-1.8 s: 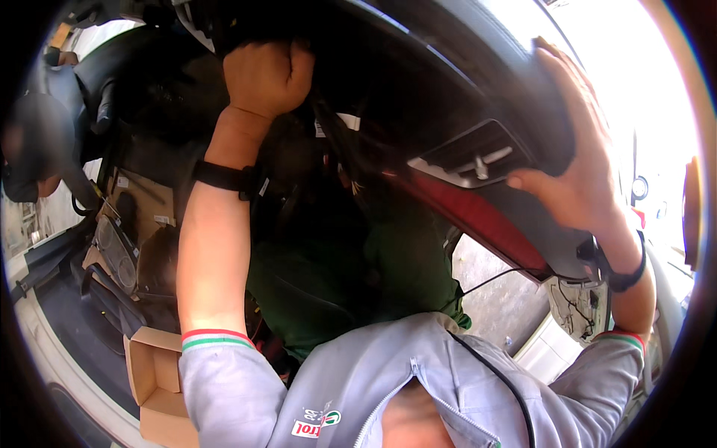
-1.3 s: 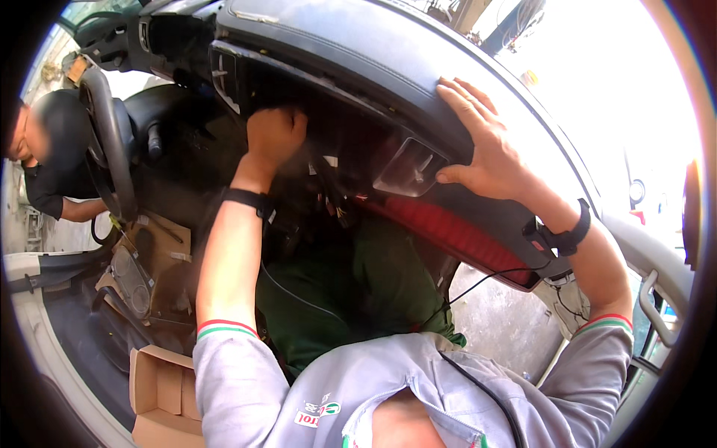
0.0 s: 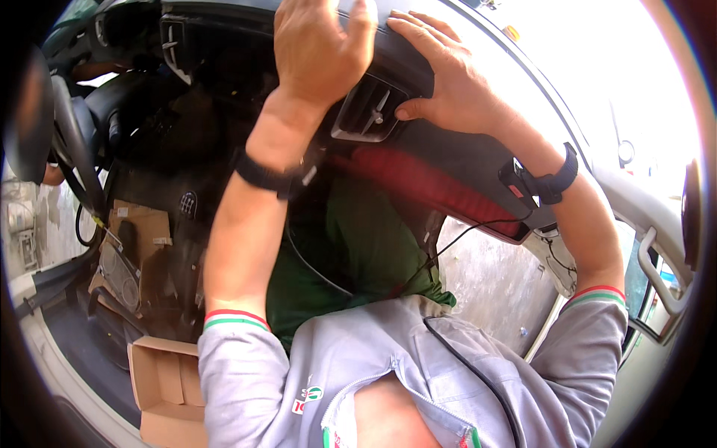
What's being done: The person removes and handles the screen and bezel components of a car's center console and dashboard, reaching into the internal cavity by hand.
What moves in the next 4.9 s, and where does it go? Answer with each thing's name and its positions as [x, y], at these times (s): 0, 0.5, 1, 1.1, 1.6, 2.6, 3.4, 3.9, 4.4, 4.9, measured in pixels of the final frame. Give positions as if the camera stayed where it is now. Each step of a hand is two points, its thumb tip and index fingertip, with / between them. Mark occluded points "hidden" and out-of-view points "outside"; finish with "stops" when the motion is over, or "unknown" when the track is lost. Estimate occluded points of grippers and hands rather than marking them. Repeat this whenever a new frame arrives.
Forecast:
left hand: [351, 8]/outside [341, 83]/[325, 60] [131, 74]/[127, 62] [161, 62]/[154, 54] [146, 65]/[157, 62] outside [211, 81]/[199, 84] [184, 115]/[190, 105] [211, 91]/[227, 96] [270, 123]/[270, 126]
right hand: [403, 103]/[393, 22] [414, 114]/[397, 21] [414, 124]/[401, 27] [413, 125]/[401, 26] [415, 126]/[407, 29] [417, 118]/[399, 23] [416, 119]/[400, 25] [417, 119]/[401, 24] [417, 115]/[397, 23] [414, 111]/[395, 23]

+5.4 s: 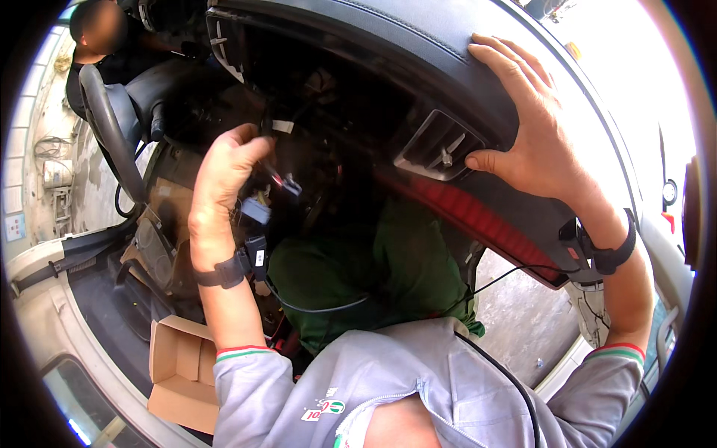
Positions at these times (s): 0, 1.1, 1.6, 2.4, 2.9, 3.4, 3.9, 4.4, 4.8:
black wiring harness with connectors and white tags: [269, 162] [313, 146] stops
left hand: [271, 138]/[273, 143] [338, 134]/[294, 115] [377, 128]/[363, 127] [370, 120]/[358, 126] [408, 144]/[398, 124] [421, 148]/[406, 125] [424, 150]/[403, 133] [425, 153]/[402, 140] [433, 160]/[402, 142]
right hand: [483, 145]/[477, 51] [481, 138]/[474, 47] [486, 139]/[476, 43] [482, 153]/[476, 46] [483, 129]/[477, 41] [477, 155]/[490, 41] [486, 145]/[497, 46] [493, 145]/[502, 50] [503, 148]/[490, 55]

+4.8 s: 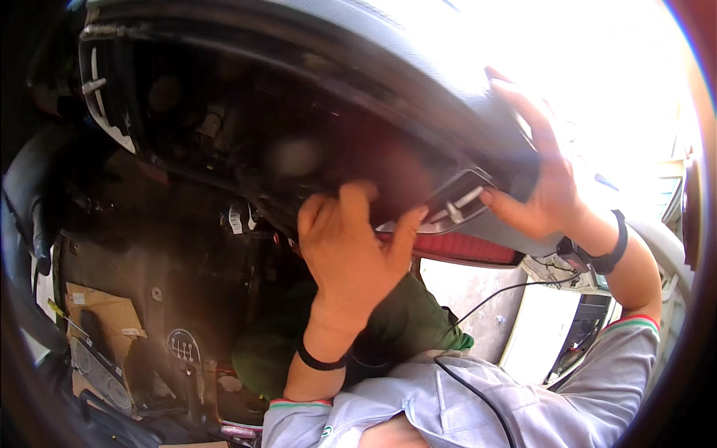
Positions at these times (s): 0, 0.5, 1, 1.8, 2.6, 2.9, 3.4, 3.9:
left hand: [415, 209]/[374, 196] [378, 181]/[352, 166] [394, 170]/[358, 155] [416, 79]/[388, 79] [410, 98]/[391, 90] [419, 103]/[390, 96] [373, 191]/[344, 165] [373, 212]/[335, 166]
right hand: [500, 184]/[502, 87] [463, 152]/[474, 67] [463, 158]/[477, 71] [449, 147]/[466, 62] [455, 145]/[474, 61] [461, 153]/[479, 68] [411, 223]/[399, 180] [373, 197]/[348, 151]

